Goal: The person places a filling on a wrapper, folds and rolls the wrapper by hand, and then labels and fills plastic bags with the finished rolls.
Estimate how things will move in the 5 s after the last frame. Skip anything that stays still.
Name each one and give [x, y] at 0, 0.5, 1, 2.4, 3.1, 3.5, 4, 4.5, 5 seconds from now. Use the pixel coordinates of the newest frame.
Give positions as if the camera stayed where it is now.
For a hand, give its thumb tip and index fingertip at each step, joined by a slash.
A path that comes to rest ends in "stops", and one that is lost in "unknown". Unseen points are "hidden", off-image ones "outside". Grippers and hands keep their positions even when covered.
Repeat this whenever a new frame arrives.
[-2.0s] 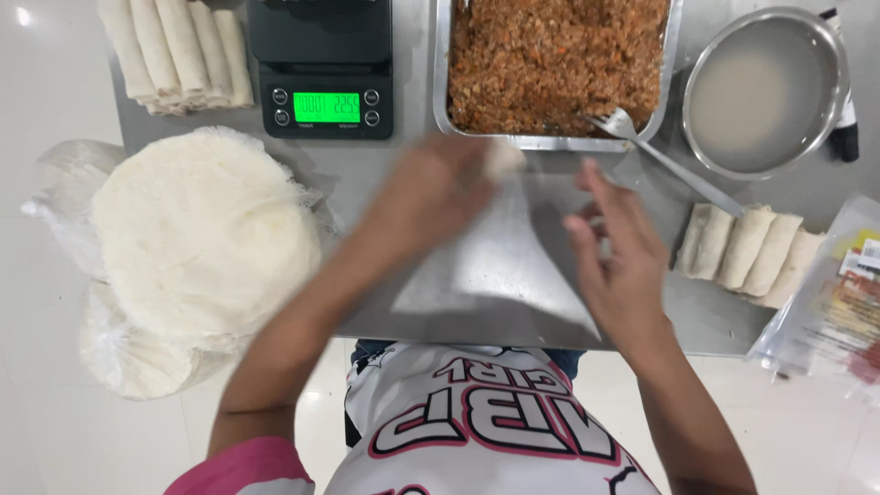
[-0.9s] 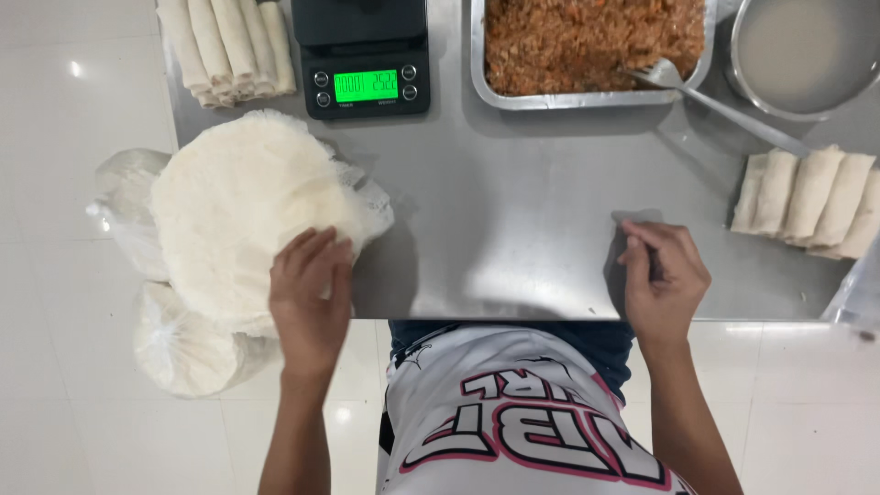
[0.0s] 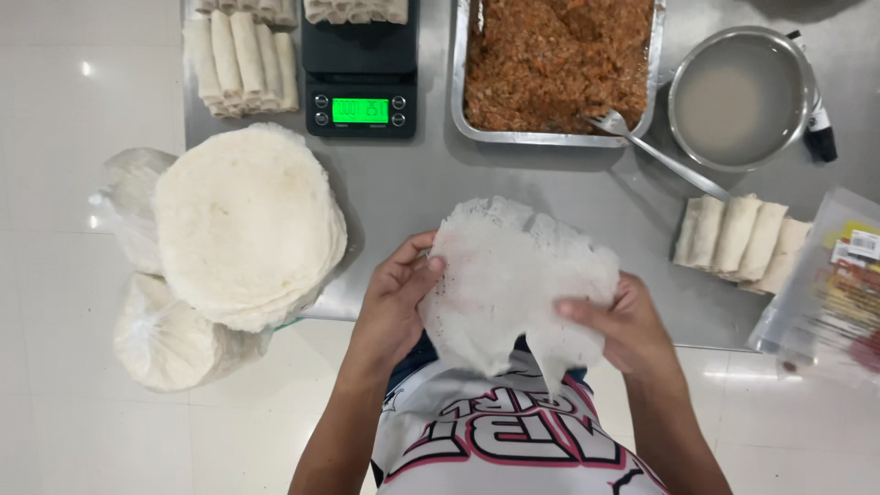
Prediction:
torn thin wrapper: [517, 286] [286, 225] hidden hidden hidden hidden hidden hidden hidden
printed clear plastic bag: [832, 289] outside outside [484, 243] stops
black and white marker: [815, 99] [815, 99] [815, 99] [453, 298] [455, 290] [437, 306] [442, 302] [442, 303] [368, 295]
black marker cap: [822, 144] [822, 144] [822, 144] [503, 335] [571, 280] [580, 291] stops
left hand: [439, 261]/[452, 238] [227, 240]/[225, 208] [530, 274]/[537, 226] [506, 320]/[510, 315] [496, 251]/[492, 243] [496, 270]/[478, 281] [492, 271]/[476, 284] [489, 267]/[476, 283] [394, 249]/[392, 250]
right hand: [548, 317]/[556, 265] outside outside [515, 334]/[502, 358] [569, 277]/[560, 256] [573, 287]/[573, 269] [573, 285]/[574, 268] [573, 286]/[574, 269] [581, 283]/[576, 267]

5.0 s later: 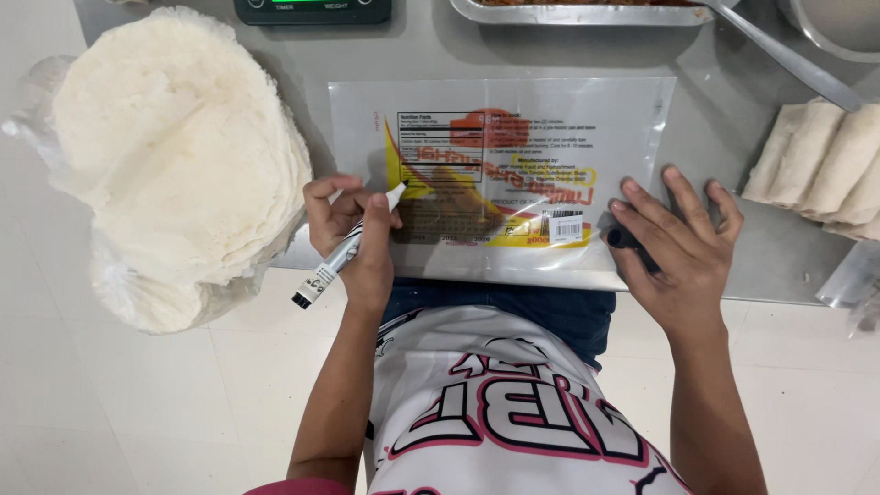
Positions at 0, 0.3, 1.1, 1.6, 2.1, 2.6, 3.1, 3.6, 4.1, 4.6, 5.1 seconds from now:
black and white marker: [346, 247] [350, 248] [297, 226] [340, 255] [346, 250] [325, 243] [354, 256] [352, 259] [365, 255] [352, 256] [400, 270]
left hand: [372, 192]/[370, 193] [390, 200]/[372, 235] [334, 187]/[323, 178] [395, 204]/[379, 237] [391, 204]/[377, 240] [377, 199]/[362, 232] [414, 203]/[393, 232] [404, 211]/[392, 245] [416, 204]/[406, 242] [413, 211]/[400, 245] [453, 227]/[445, 250]

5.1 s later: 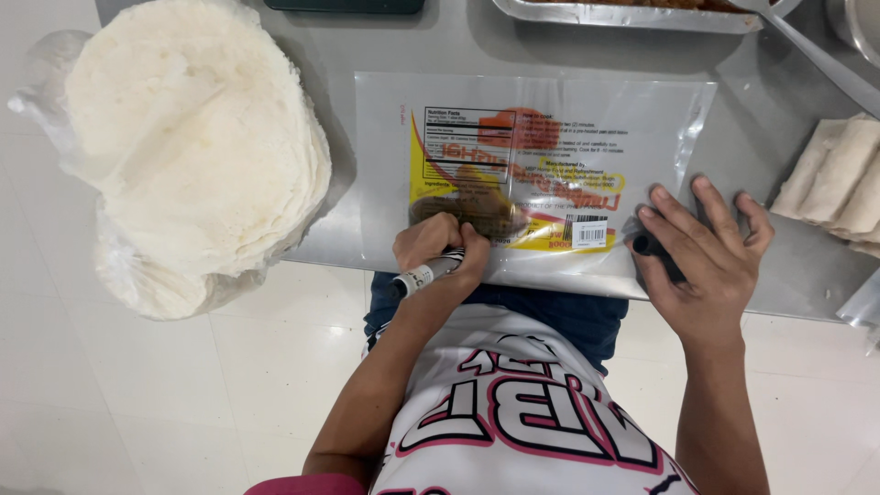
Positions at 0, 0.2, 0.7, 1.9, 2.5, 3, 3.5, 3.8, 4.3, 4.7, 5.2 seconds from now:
printed clear plastic bag: [523, 180] [523, 180] [523, 180] [525, 182] [379, 176] [383, 153] [401, 145] [460, 181] [619, 202] [398, 89] [398, 89]
black and white marker: [428, 272] [426, 270] [376, 256] outside outside stops
black marker cap: [645, 245] [645, 244] [671, 257] outside outside stops
left hand: [473, 226]/[465, 249] [463, 218]/[455, 245] [434, 213]/[414, 231] [566, 170]/[564, 117] [180, 244]/[98, 265] [482, 238]/[478, 232] [487, 229]/[491, 224] [618, 321]/[621, 327] [528, 230]/[529, 171] [189, 19]/outside outside
right hand: [644, 235]/[645, 214] [643, 236]/[644, 214] [643, 251]/[650, 229] outside [483, 256]/[474, 184] [510, 228]/[495, 204] [508, 258]/[488, 231] [485, 180]/[407, 138] [635, 117]/[492, 29] [655, 140]/[610, 111] outside

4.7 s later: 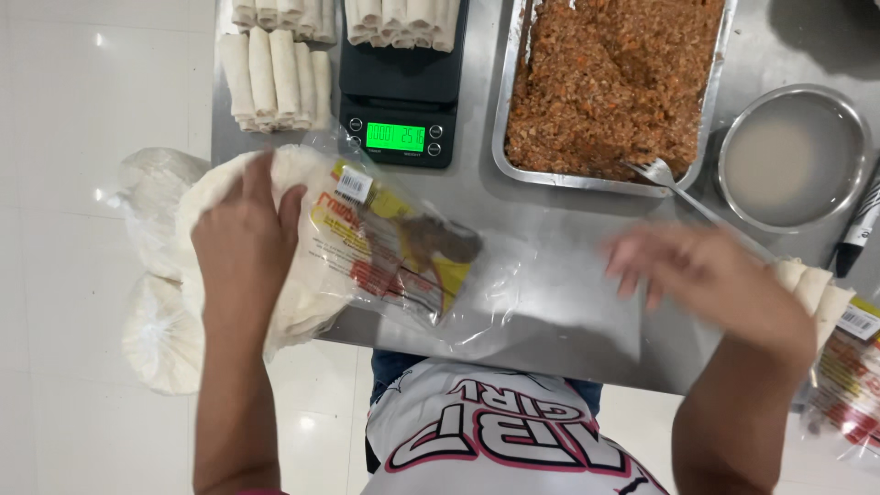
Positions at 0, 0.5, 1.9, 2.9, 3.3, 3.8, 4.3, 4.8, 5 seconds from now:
stack of spring rolls: [401, 21] [407, 12] [648, 287] [649, 259] stops
larger bunch of spring rolls: hidden hidden hidden [706, 320] [707, 322] [723, 322] [764, 353] [741, 350] [740, 333]
left hand: [303, 171]/[282, 155] [383, 47]/outside [649, 357]/[638, 313] [673, 334]/[681, 288] [680, 334]/[684, 282] [710, 355]/[727, 302] [685, 310]/[699, 266] [675, 315]/[706, 295] [635, 272]/[644, 235]
right hand: [606, 266]/[577, 245] [438, 53]/outside [644, 234]/[634, 252] [713, 334]/[745, 292] [711, 345]/[743, 300] [704, 339]/[745, 312] [764, 324]/[762, 295] [726, 325]/[735, 286] [729, 310]/[739, 278]

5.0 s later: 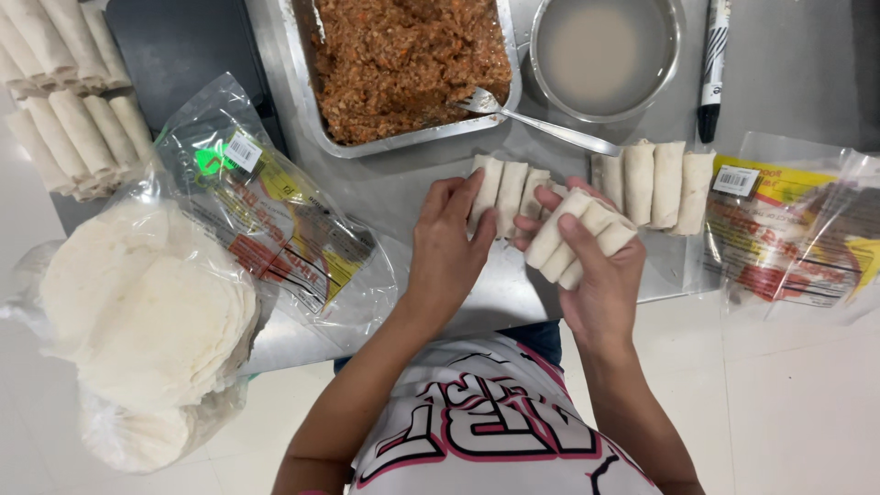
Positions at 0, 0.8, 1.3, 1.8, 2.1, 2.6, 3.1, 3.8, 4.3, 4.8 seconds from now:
printed clear plastic bag: [282, 217] [282, 217] [282, 217] [282, 217] [282, 217] [282, 217] [282, 217] [294, 266] [288, 233] [297, 242]
larger bunch of spring rolls: [579, 239] [576, 239] [587, 239] [583, 243] [560, 237] [449, 274] [465, 300] [421, 288] [431, 359] [405, 291]
left hand: [486, 212]/[479, 173] [509, 216]/[509, 177] [535, 250]/[551, 218] [535, 228]/[530, 186] [533, 236]/[526, 195] [460, 265]/[442, 214] [398, 339]/[370, 297] [390, 339]/[388, 334] [345, 313]/[339, 301] [381, 320]/[380, 321]
right hand: [557, 221]/[567, 185] [543, 224]/[559, 201] [559, 236]/[580, 203] [577, 240]/[602, 208] [557, 237]/[589, 203] [508, 292]/[534, 230] [511, 317]/[528, 253] [460, 310]/[483, 250] [481, 338]/[458, 286] [453, 308]/[466, 246]

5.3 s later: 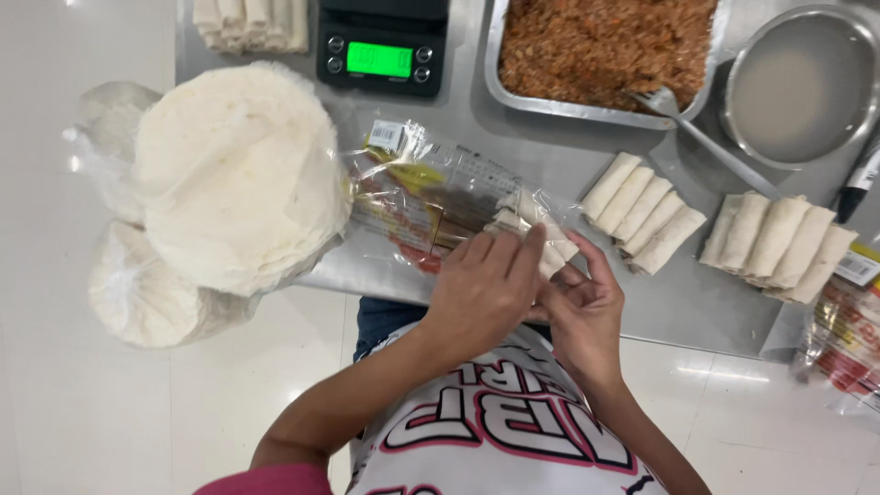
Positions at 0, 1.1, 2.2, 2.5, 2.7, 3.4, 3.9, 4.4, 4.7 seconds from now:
printed clear plastic bag: [447, 203] [509, 256] [495, 227] [495, 227] [495, 227] [495, 227] [495, 227] [495, 227] [490, 236]
larger bunch of spring rolls: [533, 234] [493, 214] [470, 196] stops
small bunch of spring rolls: hidden hidden [678, 247] [694, 237] [693, 245] [727, 272] [727, 263] [694, 362] [535, 294]
left hand: [541, 265]/[539, 240] [421, 205]/[418, 215] [615, 202]/[634, 155] [677, 247]/[695, 209] [681, 246]/[700, 207] [626, 213]/[641, 169] [701, 297]/[723, 227] [617, 374]/[711, 314] [623, 350]/[652, 335]
right hand: [536, 283]/[566, 233] [547, 250]/[552, 200] [679, 240]/[716, 211] [694, 260]/[728, 214] [692, 268]/[728, 222] [727, 238]/[735, 216] [730, 235]/[717, 202] [699, 372]/[698, 329] [572, 335]/[576, 308]

